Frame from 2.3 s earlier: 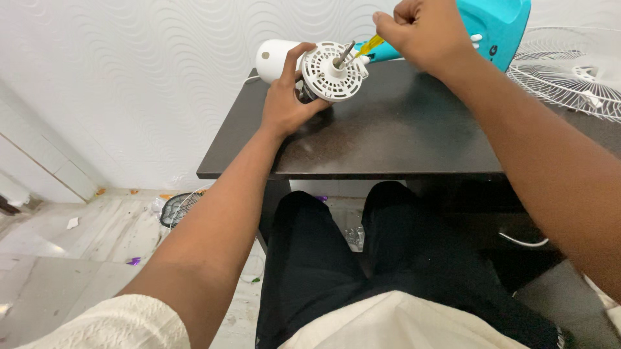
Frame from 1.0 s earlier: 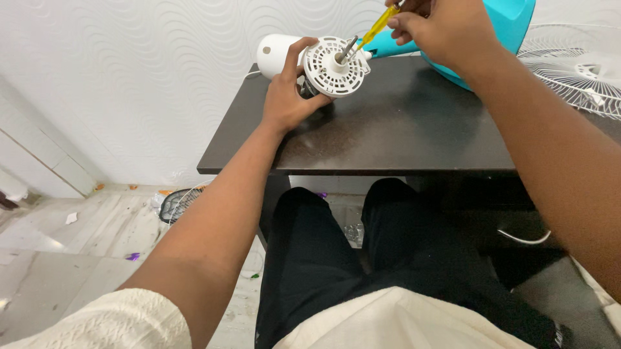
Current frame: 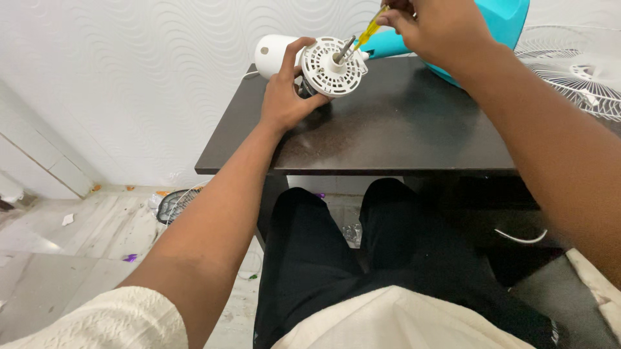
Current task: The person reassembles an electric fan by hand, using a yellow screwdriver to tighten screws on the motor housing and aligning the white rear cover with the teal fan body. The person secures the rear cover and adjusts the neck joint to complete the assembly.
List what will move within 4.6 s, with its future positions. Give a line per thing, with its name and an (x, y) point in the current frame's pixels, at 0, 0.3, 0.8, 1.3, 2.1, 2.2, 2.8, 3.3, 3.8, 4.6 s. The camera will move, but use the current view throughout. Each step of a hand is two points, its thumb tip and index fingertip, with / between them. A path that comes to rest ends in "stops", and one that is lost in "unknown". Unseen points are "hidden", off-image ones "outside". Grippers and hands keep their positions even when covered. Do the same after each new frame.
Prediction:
yellow screwdriver: (370, 30) (369, 33) (371, 38) (370, 27) (375, 29) (383, 40) (397, 93) (385, 96) (387, 95) (391, 93)
teal table fan with white-faced motor head: (331, 67) (331, 68) (330, 67) (331, 65) (334, 65) (336, 69) (345, 91) stops
left hand: (333, 98)/(309, 42) (334, 98)/(310, 41) (336, 95)/(311, 41) (336, 94)/(311, 40) (334, 95)/(311, 37) (332, 100)/(317, 40) (316, 127)/(343, 66) (353, 114)/(365, 66) (361, 110)/(368, 62) (361, 108)/(369, 63)
right hand: (384, 19)/(392, 10) (377, 13)/(396, 16) (381, 8)/(396, 27) (381, 23)/(383, 10) (382, 13)/(400, 10) (396, 18)/(413, 25) (419, 83)/(413, 93) (405, 97)/(402, 96) (404, 94)/(402, 99) (379, 98)/(384, 92)

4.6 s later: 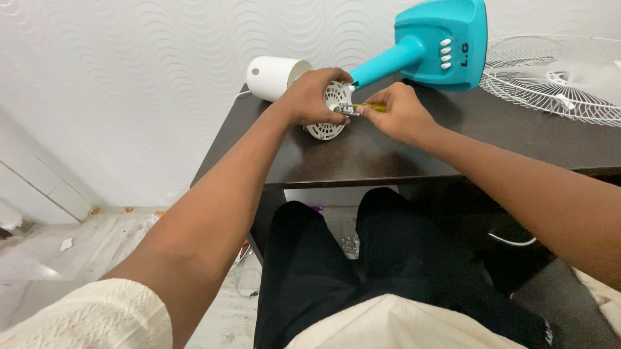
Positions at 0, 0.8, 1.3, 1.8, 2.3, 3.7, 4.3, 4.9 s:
yellow screwdriver: (371, 108) (383, 114) (388, 111) (377, 112) (387, 107) (349, 122) (358, 122) (351, 120)
right hand: (359, 113)/(364, 107) (376, 119)/(380, 117) (378, 117)/(383, 115) (379, 113)/(378, 113) (380, 112)/(379, 106) (351, 126)/(357, 125) (363, 127)/(365, 121) (362, 124)/(377, 130)

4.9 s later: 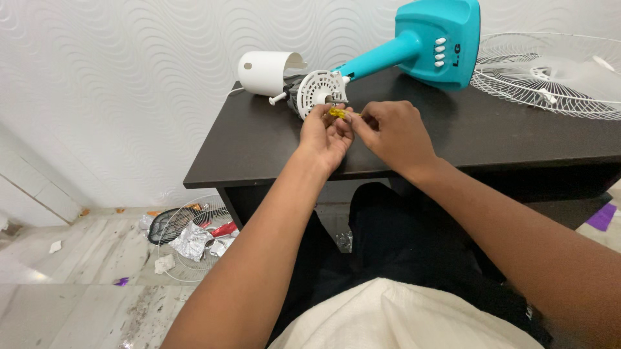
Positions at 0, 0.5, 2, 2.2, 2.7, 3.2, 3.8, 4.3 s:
left hand: (331, 102)/(340, 107) (329, 100)/(337, 105) (334, 102)/(339, 106) (333, 102)/(339, 107) (332, 104)/(338, 109) (329, 102)/(336, 108) (329, 108)/(338, 109) (317, 114)/(299, 101)
right hand: (351, 117)/(366, 122) (353, 116)/(358, 108) stops

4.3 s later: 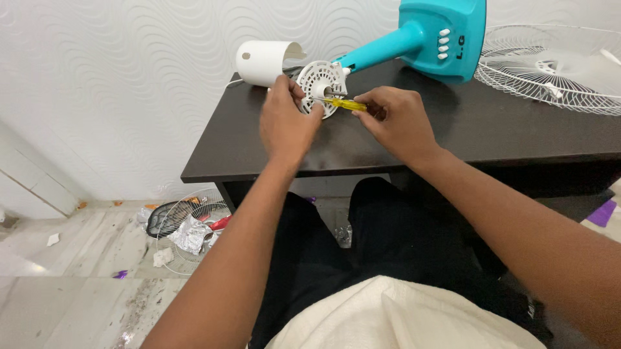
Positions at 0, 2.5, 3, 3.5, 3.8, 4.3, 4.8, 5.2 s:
yellow screwdriver: (345, 104) (557, 75) (542, 84) (526, 94) stops
white cylindrical motor cover: (266, 62) (266, 62) (266, 62) (266, 62) (266, 62) (266, 62) (266, 62) (282, 51)
right hand: (357, 113)/(359, 100) (552, 65)/(564, 68) (542, 70)/(549, 72) (539, 54)/(545, 55) (401, 87)/(406, 71) (328, 106)/(331, 76) (323, 122)/(325, 53) (319, 121)/(319, 49)

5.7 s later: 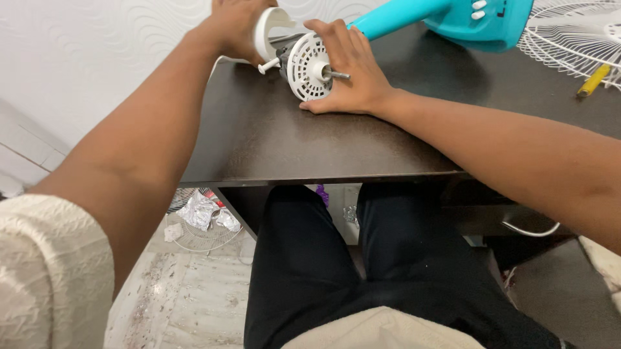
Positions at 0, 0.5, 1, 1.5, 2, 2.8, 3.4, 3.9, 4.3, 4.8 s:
teal table fan with white-faced motor head: (312, 68) (312, 65) (320, 62) (330, 49) (328, 52) (336, 42) (302, 82) (316, 80) stops
white cylindrical motor cover: (266, 34) (241, 62) (269, 62) (245, 58) (245, 58) (215, 48) (212, 49) (194, 41) (291, 43) (498, 46)
left hand: (263, 72)/(275, 13) (236, 100)/(242, 30) (275, 103)/(256, 29) (258, 96)/(218, 28) (257, 97)/(221, 29) (238, 69)/(196, 37) (238, 64)/(196, 36) (234, 51)/(184, 23) (336, 1)/outside (463, 59)/outside
right hand: (309, 106)/(309, 25) (305, 102)/(313, 30) (309, 100)/(323, 29) (317, 91)/(338, 26) (316, 91)/(336, 29) (322, 84)/(338, 26) (304, 117)/(309, 44) (329, 90)/(320, 33) (392, 15)/(363, 28) (497, 16)/(447, 16)

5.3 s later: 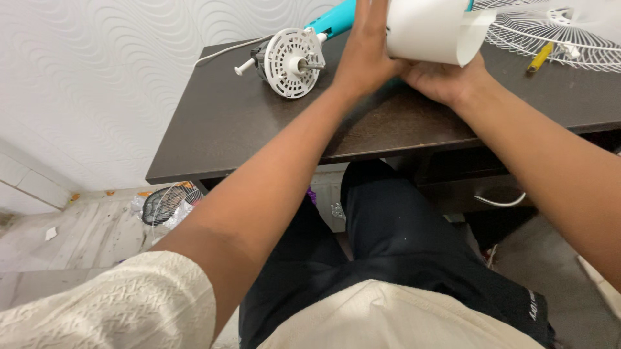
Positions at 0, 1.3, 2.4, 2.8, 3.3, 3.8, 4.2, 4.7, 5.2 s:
white cylindrical motor cover: (434, 30) hidden (218, 53) (222, 53) (223, 54) (224, 53) (224, 56) (216, 66) (200, 61)
right hand: (441, 12)/(415, 14) (424, 38)/(400, 44) (514, 14)/(516, 10) (529, 45)/(531, 48) (506, 29)/(508, 26) (487, 51)/(487, 43) (533, 44)/(534, 46) (343, 74)/(361, 17) (293, 102)/(287, 27)

